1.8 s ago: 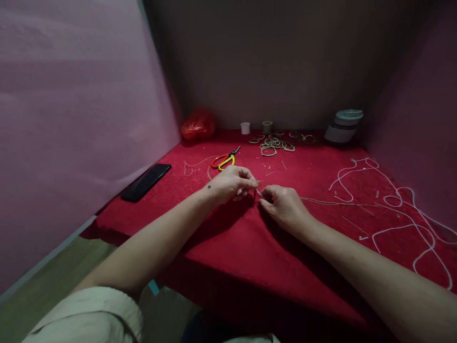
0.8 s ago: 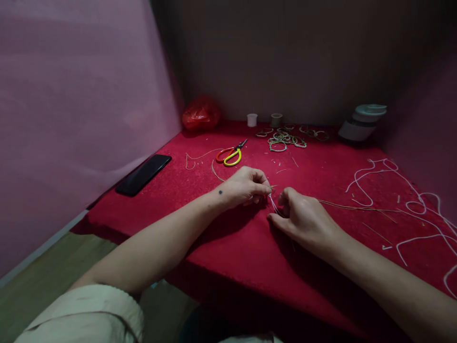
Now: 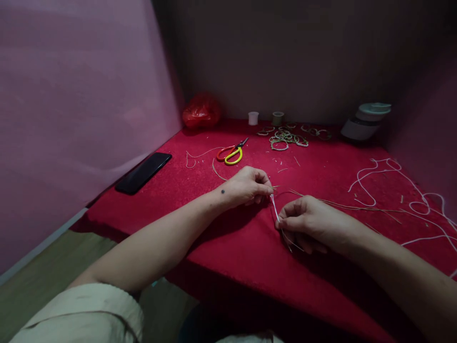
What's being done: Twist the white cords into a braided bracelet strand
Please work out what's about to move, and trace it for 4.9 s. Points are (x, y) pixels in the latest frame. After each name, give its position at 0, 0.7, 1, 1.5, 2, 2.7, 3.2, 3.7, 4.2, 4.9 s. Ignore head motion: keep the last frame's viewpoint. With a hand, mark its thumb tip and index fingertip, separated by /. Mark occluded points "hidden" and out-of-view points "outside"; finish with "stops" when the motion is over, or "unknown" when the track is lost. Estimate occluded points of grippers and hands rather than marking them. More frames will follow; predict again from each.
right hand: (278, 226)/(287, 236) (276, 199)/(276, 210) (277, 201)/(278, 209) (274, 199)/(277, 209) (273, 200)/(279, 211) (276, 218)/(285, 225) (279, 215)/(284, 225) (281, 216)/(284, 225) (282, 215)/(280, 219) (281, 211)/(283, 218)

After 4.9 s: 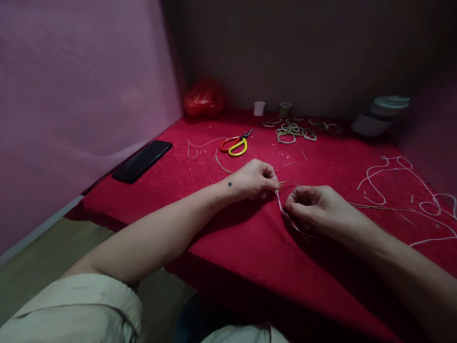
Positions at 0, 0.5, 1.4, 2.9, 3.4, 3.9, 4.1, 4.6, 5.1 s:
white braided cord bundle: (277, 192) (277, 193) (281, 189) (285, 188) stops
left hand: (280, 187)/(276, 188) (279, 188)/(276, 189) (276, 189)/(281, 191) (281, 194)/(282, 193) (281, 190)/(282, 194) (291, 187)/(283, 193) (288, 188)/(284, 191) (289, 189)/(286, 194) (283, 189)/(283, 193)
right hand: (288, 207)/(290, 213) (289, 212)/(288, 217) (291, 193)/(286, 192) (289, 186)/(284, 182) (291, 185)/(288, 180) (290, 187)/(286, 180) (292, 183)/(291, 178) (293, 185)/(291, 180) (303, 178)/(295, 179)

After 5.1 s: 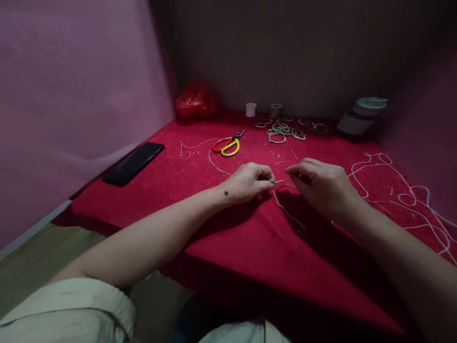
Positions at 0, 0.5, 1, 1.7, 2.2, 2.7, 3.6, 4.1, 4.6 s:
left hand: (273, 186)/(274, 190) (271, 184)/(269, 187) stops
right hand: (292, 175)/(285, 177) (286, 167)/(281, 172) (276, 168)/(273, 166) (278, 165)/(274, 169) (274, 165)/(277, 163) (272, 168)/(274, 163) (268, 170)/(272, 163) (267, 176)/(271, 170) (270, 181)/(268, 181)

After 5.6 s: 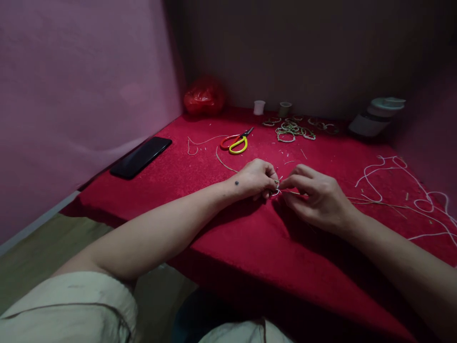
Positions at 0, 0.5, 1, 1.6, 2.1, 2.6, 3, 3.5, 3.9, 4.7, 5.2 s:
left hand: (277, 187)/(278, 187) (277, 188)/(277, 186) (276, 188)/(278, 186) (277, 191)/(276, 191) (279, 191)/(276, 191) (279, 186)/(279, 186) (278, 184)/(278, 184) (278, 185)/(277, 186) (283, 185)/(281, 186) (279, 182)/(281, 182) (279, 183)/(283, 176)
right hand: (287, 192)/(280, 192) (286, 185)/(286, 190) (288, 183)/(291, 188) (299, 176)/(297, 178) (308, 167)/(305, 166) (281, 184)/(279, 172) (296, 187)/(290, 190) (292, 197)/(295, 202) (291, 172)/(295, 173) (295, 173)/(290, 173) (298, 174)/(292, 175)

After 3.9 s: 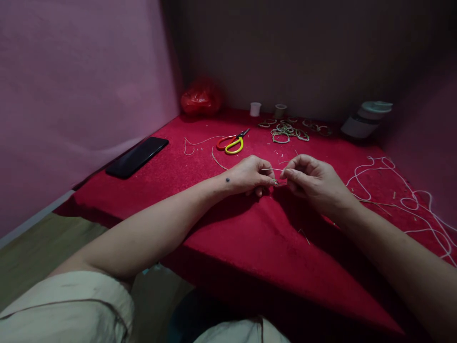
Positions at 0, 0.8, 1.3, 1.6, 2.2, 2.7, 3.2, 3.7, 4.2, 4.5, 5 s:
left hand: (276, 184)/(274, 186) (273, 182)/(274, 181) (272, 182)/(276, 175) (273, 183)/(276, 183) (275, 185)/(278, 186) (275, 184)/(278, 186) (276, 186)/(279, 187) (276, 186)/(278, 188) (274, 185)/(276, 184) (274, 184)/(275, 184) (272, 186)/(275, 187)
right hand: (283, 172)/(288, 173) (288, 172)/(283, 173) (290, 174)/(285, 175) (286, 173)/(286, 178) (285, 172)/(288, 179) (281, 175)/(285, 181) (282, 175)/(283, 181) (281, 175)/(281, 181) (277, 177)/(277, 184) (278, 182)/(275, 183) (280, 183)/(275, 182)

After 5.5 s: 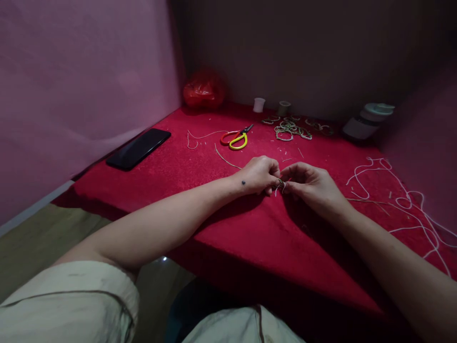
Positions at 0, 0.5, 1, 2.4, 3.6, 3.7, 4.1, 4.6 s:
left hand: (277, 183)/(278, 184) (275, 175)/(276, 173) (282, 193)/(273, 191) (247, 161)/(245, 161) (241, 177)/(233, 179) (241, 178)/(234, 181) (251, 182)/(248, 187) (256, 180)/(256, 183)
right hand: (281, 184)/(282, 177) (279, 180)/(281, 172) (282, 177)/(284, 170) (284, 178)/(292, 174) (288, 184)/(293, 177) (289, 184)/(293, 177) (294, 183)/(288, 179) (307, 178)/(303, 178)

